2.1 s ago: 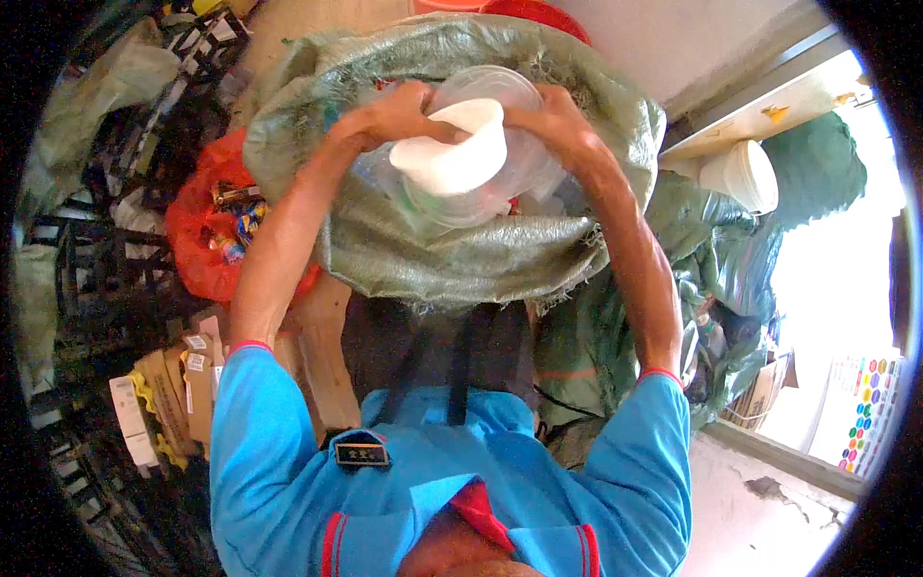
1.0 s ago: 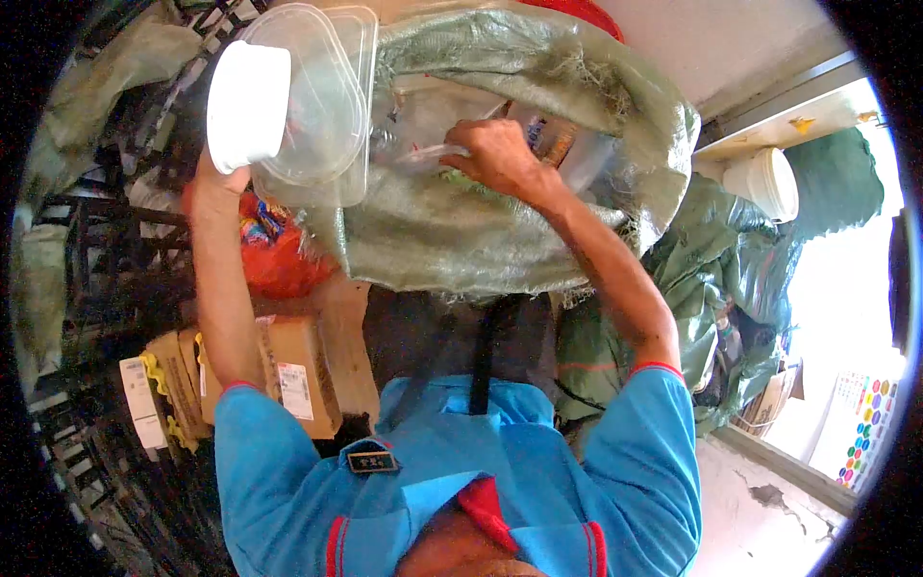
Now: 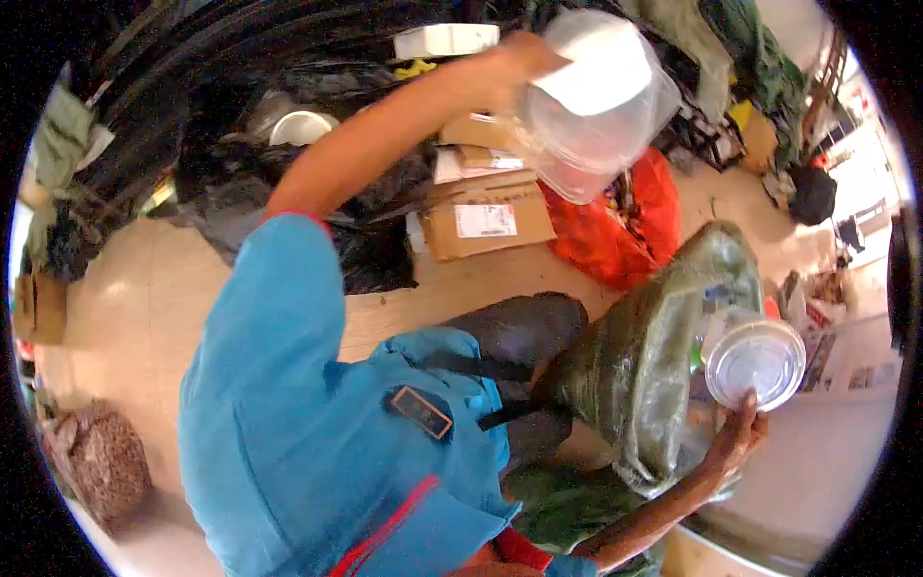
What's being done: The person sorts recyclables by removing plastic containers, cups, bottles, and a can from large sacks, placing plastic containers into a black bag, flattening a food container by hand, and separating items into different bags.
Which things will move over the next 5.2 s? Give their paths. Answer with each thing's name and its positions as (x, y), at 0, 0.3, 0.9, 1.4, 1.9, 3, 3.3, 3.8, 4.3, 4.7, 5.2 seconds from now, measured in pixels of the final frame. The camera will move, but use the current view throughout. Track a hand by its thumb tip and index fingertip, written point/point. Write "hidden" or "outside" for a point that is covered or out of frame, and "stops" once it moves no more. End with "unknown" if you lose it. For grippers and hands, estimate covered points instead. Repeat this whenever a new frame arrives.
white bowl stacked with clear containers: (594, 98) (282, 62) (241, 178) (274, 90) (260, 132) (312, 116) stops
clear round plastic lid: (754, 364) (710, 230) (666, 241) (672, 259) (659, 239) (458, 16) (342, 165) hidden hidden hidden hidden
pale green woven sack: (663, 361) (663, 361) (663, 361) (663, 361) (663, 361) (663, 361) (663, 361) (663, 361) (683, 373) (685, 385) (681, 377)
black plastic bag: (296, 188) (296, 188) (296, 188) (296, 188) (296, 188) (295, 180) (308, 171) (347, 193) (418, 275) stops
black bottle: hidden hidden hidden hidden hidden hidden hidden hidden hidden (668, 410) (653, 378)
left hand: (573, 86)/(565, 78) (261, 67)/(262, 58) (220, 153)/(226, 152) (255, 90)/(264, 96) (256, 134)/(261, 140) (193, 214)/(198, 198) (168, 197)/(172, 186) (227, 124)/(225, 119) (334, 33)/(345, 22) (678, 393)/(681, 382) (635, 370)/(637, 363)
right hand: (753, 394)/(755, 386) (721, 269)/(720, 262) (684, 271)/(684, 265) (691, 287)/(688, 283) (680, 270)/(678, 265) (521, 15)/(509, 10) (337, 173)/(346, 145) (686, 277)/(676, 268) (641, 411)/(645, 409) (620, 410)/(620, 408) (661, 382)/(676, 383)

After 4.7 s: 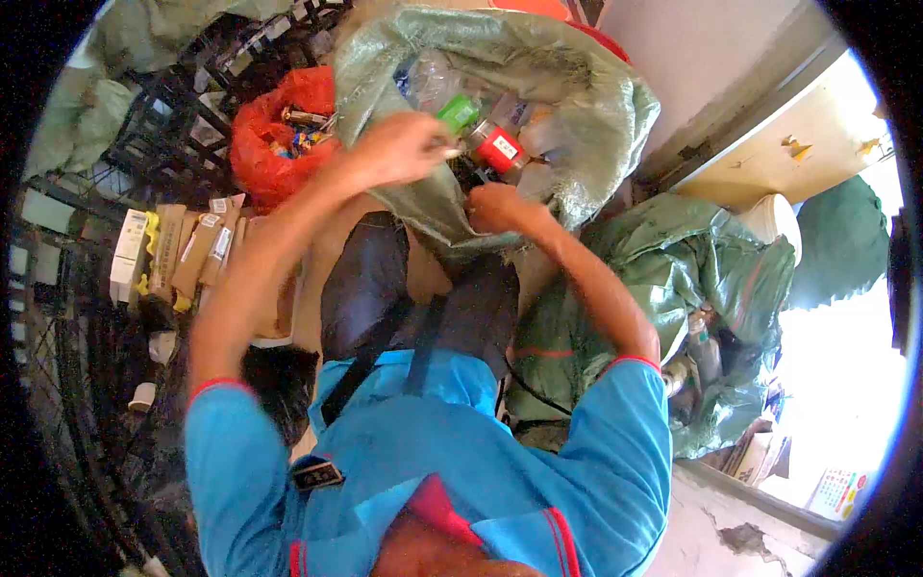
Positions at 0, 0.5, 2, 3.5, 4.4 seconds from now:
pale green woven sack: (490, 127) (489, 127) (489, 127) (494, 140) (471, 152)
jar with red label: (498, 147) (490, 146) (702, 386) stops
black bottle: (469, 170) (462, 165) (564, 162) hidden hidden
left hand: (446, 154)/(443, 144) (440, 185)/(435, 179) (482, 118)/(523, 91) (451, 170)/(452, 166) (438, 236)/(443, 229)
right hand: (475, 218)/(478, 215) (480, 153)/(496, 134) (592, 249)/(637, 176) (555, 539)/(556, 549) (616, 264)/(623, 253)

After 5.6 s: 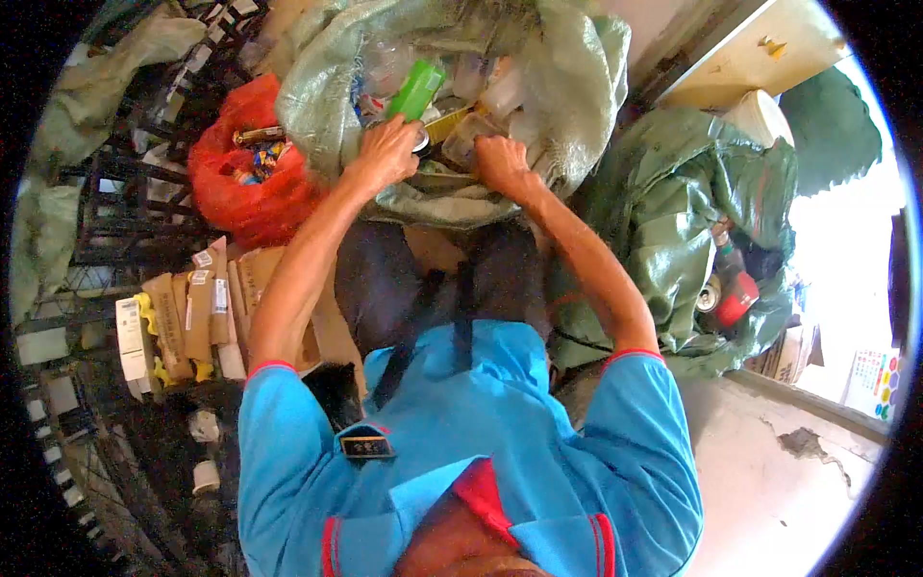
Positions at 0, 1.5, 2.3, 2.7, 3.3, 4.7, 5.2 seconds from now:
green plastic bottle: (415, 91) (399, 112) stops
white lid stacked with clear containers: (483, 133) (518, 137) (517, 132) (495, 105) (447, 88) (390, 100) (229, 113)
left hand: (412, 152)/(413, 135) (479, 149)/(464, 142) (490, 144)/(485, 143) (459, 119)/(462, 123) (408, 98)/(432, 93) (335, 113)/(355, 102) (158, 161)/(182, 130)
right hand: (483, 159)/(484, 153) (525, 168)/(536, 139) (531, 119)/(547, 120) (507, 103)/(527, 102) (441, 118)/(447, 91) (542, 88)/(534, 111) (669, 71)/(675, 75)

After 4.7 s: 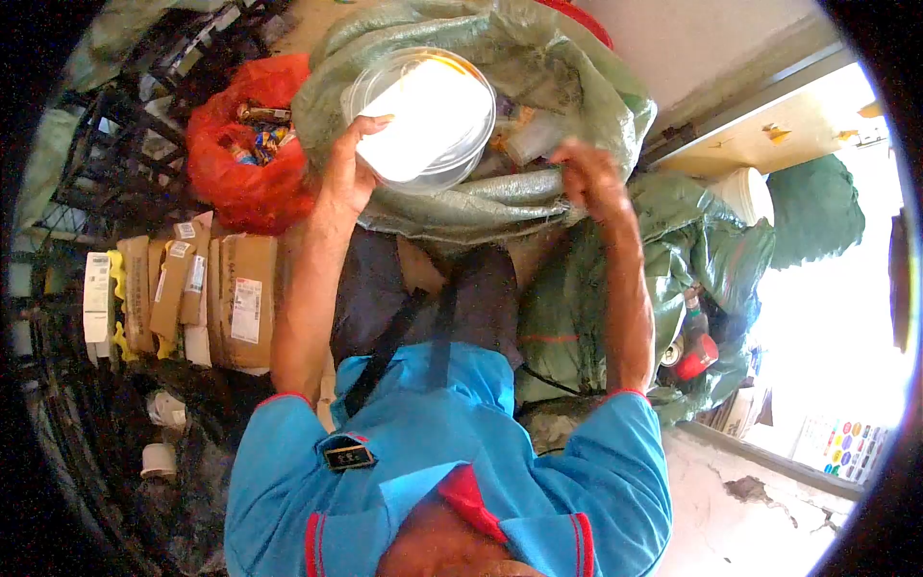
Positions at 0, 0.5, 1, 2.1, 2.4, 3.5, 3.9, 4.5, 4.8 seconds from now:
black plastic bag: (173, 462) (173, 462) (173, 462) (173, 462) (167, 533) (203, 457) (223, 452) (255, 481) (255, 481)
white lid stacked with clear containers: (423, 118) (263, 89) (56, 314) hidden hidden hidden hidden hidden hidden
tall frosted plastic cup: (537, 137) hidden hidden hidden hidden hidden hidden hidden (453, 172)
left hand: (375, 120)/(391, 112) (185, 117)/(215, 90) unknown
right hand: (572, 146)/(558, 164) (681, 148)/(684, 151) (603, 71)/(603, 56) (179, 424)/(173, 362) (184, 418)/(172, 399) (217, 409)/(207, 399) (485, 143)/(478, 118) (522, 154)/(509, 120) (467, 196)/(441, 152)

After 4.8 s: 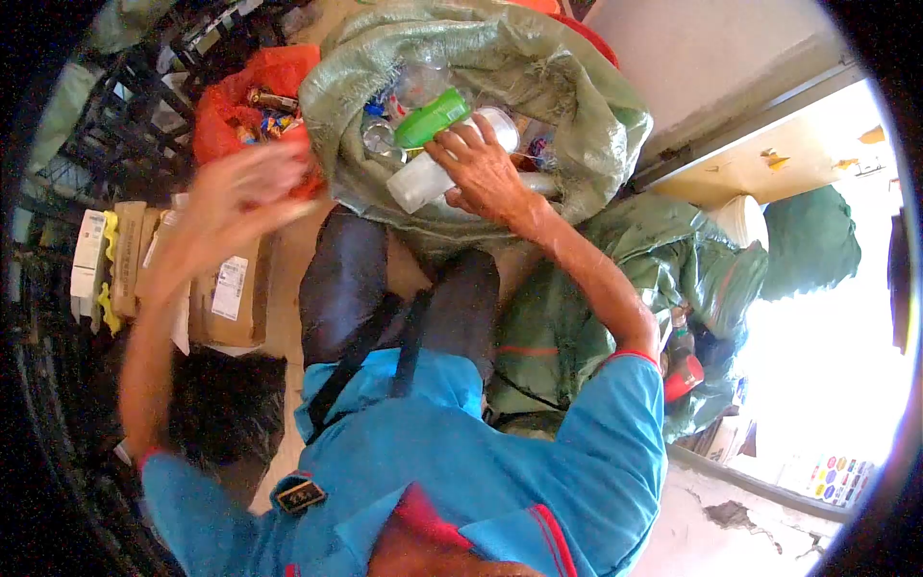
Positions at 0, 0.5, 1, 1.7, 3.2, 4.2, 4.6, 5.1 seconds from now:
pale green woven sack: (473, 123) (473, 123) (483, 114) (484, 90) (440, 129) stops
black plastic bag: (209, 426) (209, 426) (209, 426) (209, 426) (209, 426) (209, 426) (121, 494) (128, 452)
tall frosted plastic cup: (444, 163) (405, 107) (452, 77) outside (244, 219) (133, 462) stops
plastic cup with blue print: hidden hidden (510, 99) (509, 103) (429, 263) (225, 217) (72, 403) hidden
left hand: (292, 208)/(296, 147) (418, 138)/(415, 134) (426, 114)/(422, 82) (440, 8)/outside (233, 328)/(243, 263) (150, 476)/(162, 498) (129, 514)/(142, 521) (110, 489)/(117, 493)
right hand: (456, 188)/(433, 141) (490, 136)/(494, 109) (569, 53)/(578, 52) (504, 106)/(500, 95) (479, 202)/(448, 223) (234, 136)/(242, 158) (45, 377)/(67, 365) (153, 312)/(159, 304)

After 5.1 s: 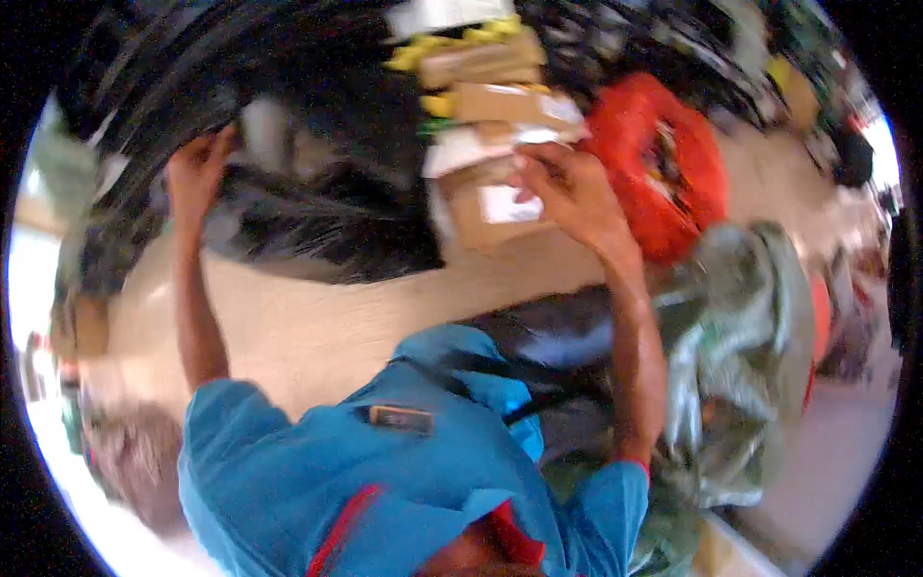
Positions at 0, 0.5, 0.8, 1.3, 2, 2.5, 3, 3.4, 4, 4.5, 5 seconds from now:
pale green woven sack: (733, 361) (732, 357) (729, 361) (744, 372) (750, 346) (767, 342) (764, 352) (783, 353) (763, 348) stops
black plastic bag: (317, 173) (375, 230) (375, 230) hidden hidden hidden hidden hidden hidden hidden hidden
clear rectangular food container: hidden hidden hidden hidden (795, 364) (795, 364) (795, 364) (795, 364) (797, 330) (792, 339) (788, 353)
left hand: (227, 134)/(225, 140) (272, 82)/(280, 65) (686, 307)/(694, 290) (800, 319)/(811, 300) (814, 291)/(817, 274) (820, 272)/(813, 261) (808, 312)/(818, 314) (835, 311)/(838, 312) (787, 319)/(792, 307) (798, 321)/(795, 311) (784, 344)/(778, 349)
right hand: (518, 170)/(516, 164) (725, 393)/(720, 394) (769, 361)/(772, 358) (771, 410)/(800, 404) (802, 395)/(810, 387) (780, 383)/(779, 378) (808, 402)/(801, 403) (776, 349)/(804, 354) (779, 357)/(802, 350) (777, 367)/(800, 360) (777, 382)/(806, 369)

